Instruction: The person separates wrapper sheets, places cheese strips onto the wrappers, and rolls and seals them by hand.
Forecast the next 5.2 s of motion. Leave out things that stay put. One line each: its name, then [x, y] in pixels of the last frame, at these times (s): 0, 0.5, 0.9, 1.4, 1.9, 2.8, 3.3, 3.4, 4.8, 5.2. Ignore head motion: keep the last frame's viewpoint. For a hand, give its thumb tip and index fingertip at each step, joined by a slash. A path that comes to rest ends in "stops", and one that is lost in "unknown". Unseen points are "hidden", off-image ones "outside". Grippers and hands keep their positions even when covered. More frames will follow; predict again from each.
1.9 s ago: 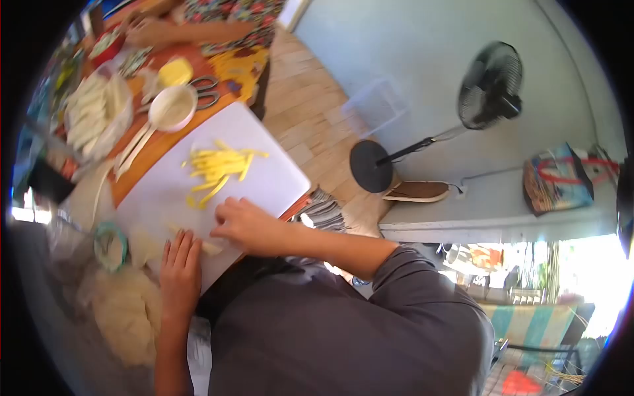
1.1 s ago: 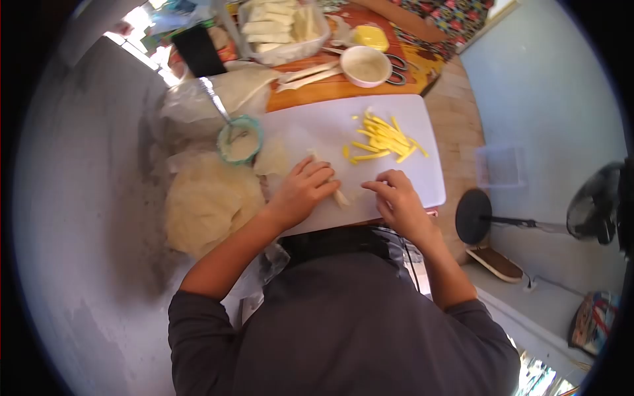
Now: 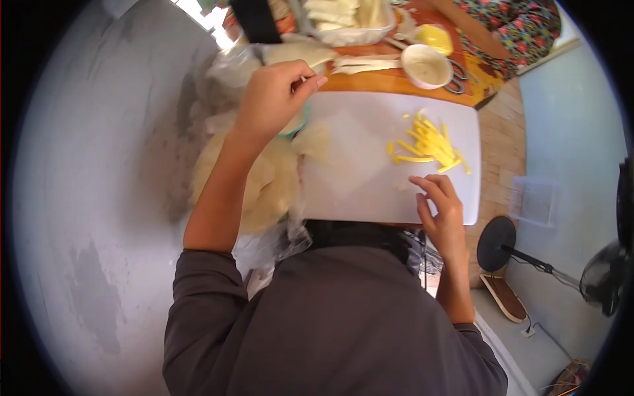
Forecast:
wrapper sheet for a cheese roll: hidden [224, 186] [207, 182] [314, 189] [383, 206] [357, 204] [379, 201] [371, 199] [381, 196] [378, 206]
small triangular wrapper scrap: [313, 142] [313, 142] [313, 142] [313, 142] [328, 151] [342, 153] stops
left hand: [318, 83]/[310, 79] [237, 180]/[225, 178] [202, 164]/[205, 163] [308, 175]/[312, 167] [329, 161]/[322, 142] [198, 189]/[197, 186] [334, 183]/[339, 179] [339, 187]/[334, 175] [351, 197]/[348, 170] [369, 237]/[372, 197]
right hand: [422, 197]/[414, 180] [376, 203]/[364, 188] [366, 205]/[354, 188] [351, 193]/[359, 153] [404, 193]/[418, 157] [384, 197]/[394, 161] [424, 206]/[439, 174] [426, 208]/[442, 178] [431, 204]/[443, 175] [395, 228]/[396, 190]

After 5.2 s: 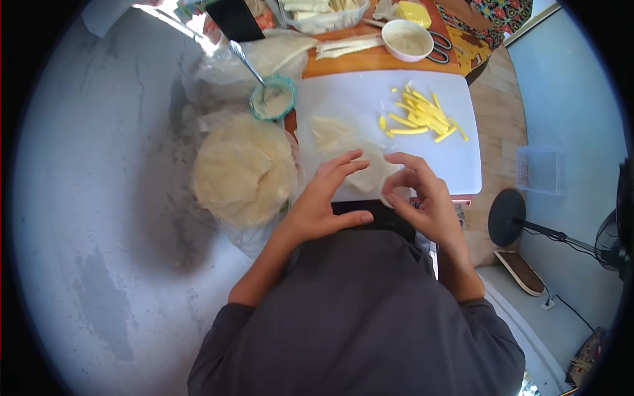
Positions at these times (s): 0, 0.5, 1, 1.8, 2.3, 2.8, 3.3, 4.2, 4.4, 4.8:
wrapper sheet for a cheese roll: [369, 170] [352, 167] [356, 163] [345, 158] [345, 158] [342, 157] [343, 157] [348, 158] stops
small triangular wrapper scrap: [331, 134] [331, 134] [333, 133] [327, 132] [322, 115] [316, 117] stops
yellow cheese strip: [408, 132] [408, 132] [408, 132] [404, 131] [368, 164] [351, 173] [353, 175] hidden hidden hidden
left hand: [367, 210]/[365, 168] [346, 173]/[341, 169] [337, 153]/[328, 148] [323, 138]/[317, 121] [311, 113]/[303, 103] [343, 179]/[344, 169] [349, 184]/[351, 170] [341, 168]/[343, 162] [342, 172]/[344, 169] [348, 175]/[344, 169]
right hand: [392, 197]/[388, 157] [376, 176]/[376, 144] [397, 170]/[389, 144] [411, 139]/[400, 116] [373, 167]/[361, 144] [362, 182]/[347, 158] [361, 181]/[357, 147] [373, 178]/[363, 169] [364, 178]/[362, 168] [362, 176]/[365, 167]

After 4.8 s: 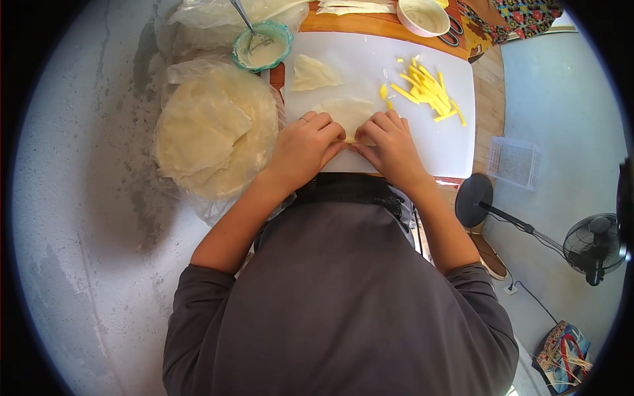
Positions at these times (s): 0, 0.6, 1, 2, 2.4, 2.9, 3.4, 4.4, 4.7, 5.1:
wrapper sheet for a cheese roll: [350, 129] [352, 127] [349, 126] [356, 108] [355, 125] [348, 137] stops
left hand: [343, 144]/[339, 137] [340, 131]/[325, 126] [343, 122]/[338, 113] [357, 130]/[360, 101] [344, 136]/[357, 123] [333, 154]/[350, 140] [333, 154]/[347, 139] stops
right hand: [355, 147]/[362, 138] [358, 139]/[372, 131] [359, 135]/[357, 121] [417, 97]/[423, 84] [446, 35]/[439, 26] [435, 23]/[420, 15] [435, 55]/[416, 45] [375, 142]/[354, 130] [375, 136]/[355, 125] [384, 153]/[365, 143]

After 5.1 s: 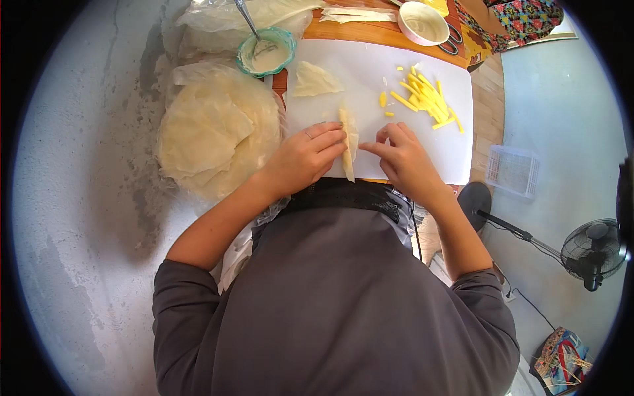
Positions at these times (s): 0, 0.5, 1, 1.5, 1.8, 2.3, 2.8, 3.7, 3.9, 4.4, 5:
wrapper sheet for a cheese roll: [348, 145] [352, 145] [358, 138] [363, 139] [364, 140] [350, 149] [360, 4] [354, 2] stops
left hand: [330, 156]/[344, 145] [338, 145]/[350, 140] [346, 145]/[363, 137] [347, 146]/[365, 137] [353, 143]/[367, 136] [339, 150]/[348, 145] [367, 8]/[360, 0] [261, 40]/[248, 43] [227, 133]/[214, 132] [215, 166]/[209, 159] [207, 166]/[202, 158]
right hand: [383, 159]/[364, 148] [398, 157]/[379, 144] [400, 157]/[387, 144] [406, 148]/[396, 134] [405, 146]/[399, 132] [406, 147]/[402, 131] [410, 145]/[407, 131] [441, 134]/[448, 117] [417, 130]/[421, 113] [380, 134]/[379, 113] [365, 144]/[359, 123]

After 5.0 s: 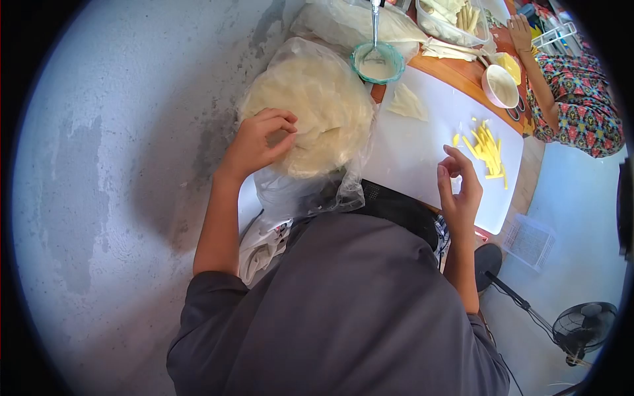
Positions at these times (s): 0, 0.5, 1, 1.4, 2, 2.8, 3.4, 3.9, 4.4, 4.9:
thin translucent wrapper sheet: [296, 132] [280, 79] [416, 180] [413, 161] stops
thin translucent wrapper sheet: hidden hidden hidden hidden [285, 113] [400, 122] [408, 151] [410, 159] [414, 163] [364, 51]
pale wrapper piece: hidden hidden hidden hidden hidden [413, 120] [432, 148] [446, 171] [455, 182] [519, 181]
left hand: [291, 136]/[289, 127] [264, 79]/[273, 78] [414, 192]/[413, 170] [399, 119]/[395, 107] [275, 104]/[271, 99] [381, 105]/[394, 111] [430, 162]/[429, 146] [442, 159]/[425, 160] [449, 155]/[433, 152] [407, 35]/[403, 47]
right hand: [443, 168]/[446, 148] [443, 181]/[453, 157] [446, 187]/[471, 156] [448, 162]/[462, 134] [400, 134]/[405, 102] [424, 137]/[435, 88] [442, 152]/[435, 111] [454, 161]/[469, 111] [457, 174]/[469, 116] [525, 175]/[544, 152]

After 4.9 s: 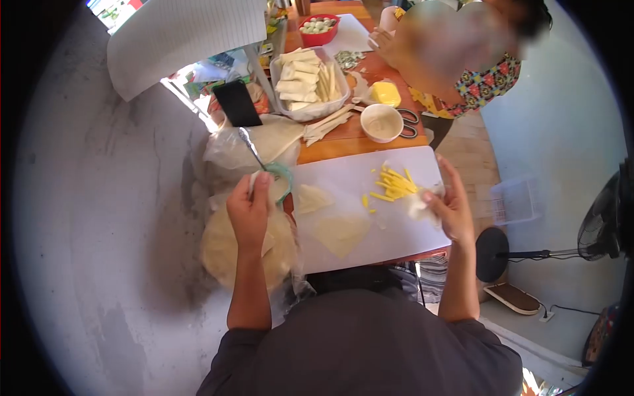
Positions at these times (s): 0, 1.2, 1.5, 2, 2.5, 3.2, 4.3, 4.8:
thin translucent wrapper sheet: [260, 182] [354, 180] stops
pale wrapper piece: [423, 203] [404, 218] [404, 218] hidden hidden hidden hidden [454, 191]
left hand: [264, 173]/[269, 180] [372, 138]/[364, 140] [371, 160]/[362, 164] [336, 184]/[334, 182] [330, 186]/[329, 184] [330, 186]/[330, 184] [334, 187]/[333, 183] [338, 185]/[337, 184]
right hand: [422, 196]/[435, 158] [404, 212]/[397, 188] [403, 215]/[395, 191] [450, 189]/[444, 173] [442, 182]/[436, 173] [440, 184]/[436, 175] [442, 186]/[438, 178] [454, 185]/[453, 176]

